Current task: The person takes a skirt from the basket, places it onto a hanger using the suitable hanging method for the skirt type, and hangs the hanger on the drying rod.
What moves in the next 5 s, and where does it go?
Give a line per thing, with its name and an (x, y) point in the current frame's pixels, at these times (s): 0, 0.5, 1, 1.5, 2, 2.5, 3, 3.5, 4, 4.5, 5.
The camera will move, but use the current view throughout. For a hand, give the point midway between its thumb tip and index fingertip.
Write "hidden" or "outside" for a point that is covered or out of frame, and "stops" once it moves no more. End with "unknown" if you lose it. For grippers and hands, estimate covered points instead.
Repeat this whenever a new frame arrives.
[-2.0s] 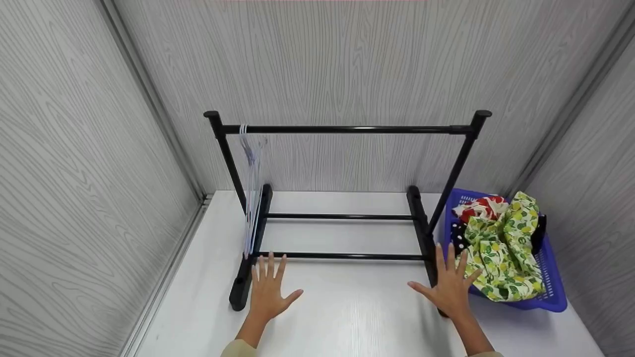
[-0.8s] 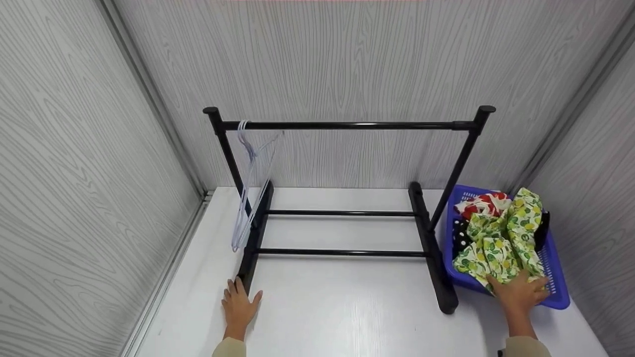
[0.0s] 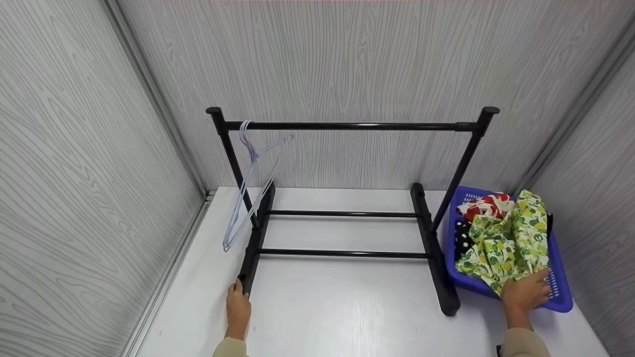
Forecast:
lemon-print skirt: (509, 248) (507, 249) (496, 245) (473, 240) (428, 238) (381, 253) (370, 263) (372, 274) (373, 277) (376, 284) (379, 289)
left hand: (239, 281) (239, 281) (238, 281) (238, 281) (239, 280) (250, 273) (320, 250) (340, 242) (349, 243) (366, 235) (354, 240)
right hand: (524, 268) (528, 266) (526, 238) (508, 215) (464, 200) (409, 200) (386, 215) (381, 232) (387, 232) (371, 233) (376, 215)

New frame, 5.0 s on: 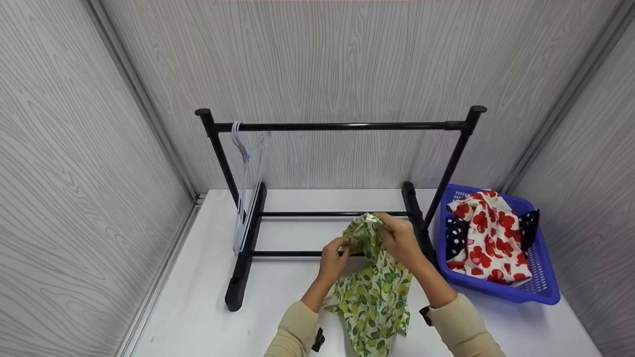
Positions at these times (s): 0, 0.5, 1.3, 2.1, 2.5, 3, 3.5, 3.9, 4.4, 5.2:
lemon-print skirt: (374, 288) (380, 280) (378, 259) (374, 265) (367, 281) (364, 292) (367, 284) (374, 262) (365, 248) (364, 252)
left hand: (347, 239) (329, 245) (292, 215) (299, 212) (335, 221) (355, 226) (342, 246) (322, 253) (285, 212) (267, 188)
right hand: (369, 215) (389, 199) (443, 201) (453, 212) (406, 216) (354, 232) (367, 216) (393, 197) (423, 192) (455, 202)

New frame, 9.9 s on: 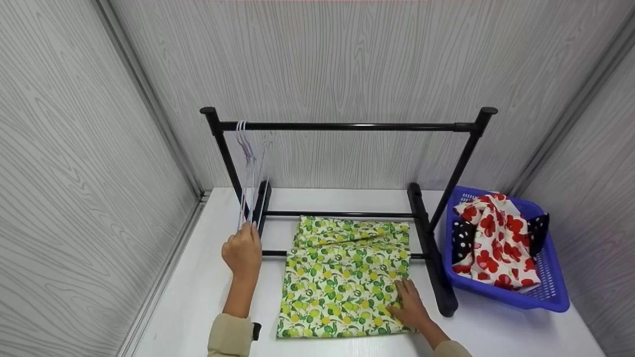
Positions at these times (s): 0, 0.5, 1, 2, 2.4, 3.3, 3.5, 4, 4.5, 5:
light blue wire hanger: (256, 186) (263, 186) (281, 188) (281, 185) (280, 185) (291, 227) (287, 238) (277, 252) (273, 256) (288, 259)
left hand: (247, 220) (255, 219) (266, 221) (266, 220) (267, 224) (278, 264) (278, 273) (269, 287) (268, 295) (291, 298)

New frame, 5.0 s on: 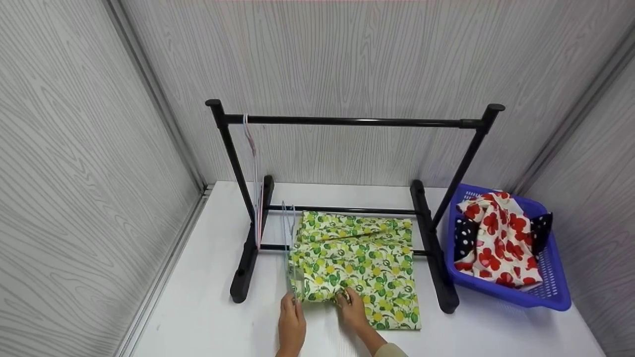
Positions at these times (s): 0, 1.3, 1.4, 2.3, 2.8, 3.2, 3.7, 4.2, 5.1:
light blue wire hanger: (291, 253) (307, 255) (306, 255) (307, 248) (321, 246) (332, 243) (341, 241) (340, 243) (348, 238)
left hand: (293, 292) (299, 290) (297, 286) (310, 272) (312, 252) (313, 258) (290, 284) (280, 275) (289, 243)
right hand: (333, 289) (305, 292) (306, 291) (320, 283) (326, 280) (335, 275) (343, 275) (341, 278) (344, 280)

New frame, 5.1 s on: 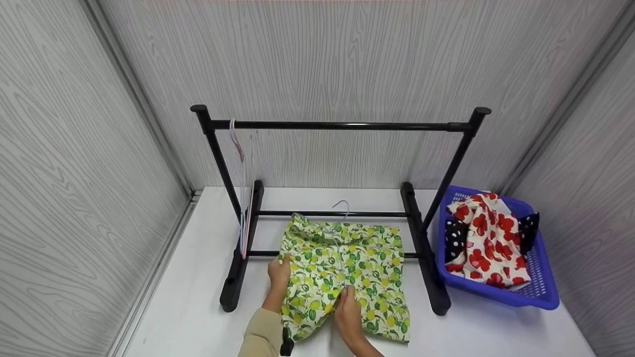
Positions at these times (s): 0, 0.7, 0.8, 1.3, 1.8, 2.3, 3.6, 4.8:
lemon-print skirt: (344, 275) (330, 272) (327, 272) (312, 267) (312, 269) (313, 268) (326, 287) (335, 291)
light blue wire hanger: (340, 243) (339, 233) (340, 232) (345, 224) (327, 227) (336, 221) (340, 235) (356, 241)
left hand: (281, 249) (271, 253) (267, 255) (252, 254) (247, 279) (266, 270) (267, 215) (271, 222)
right hand: (337, 286) (343, 284) (343, 285) (347, 284) (345, 281) (358, 275) (397, 269) unknown

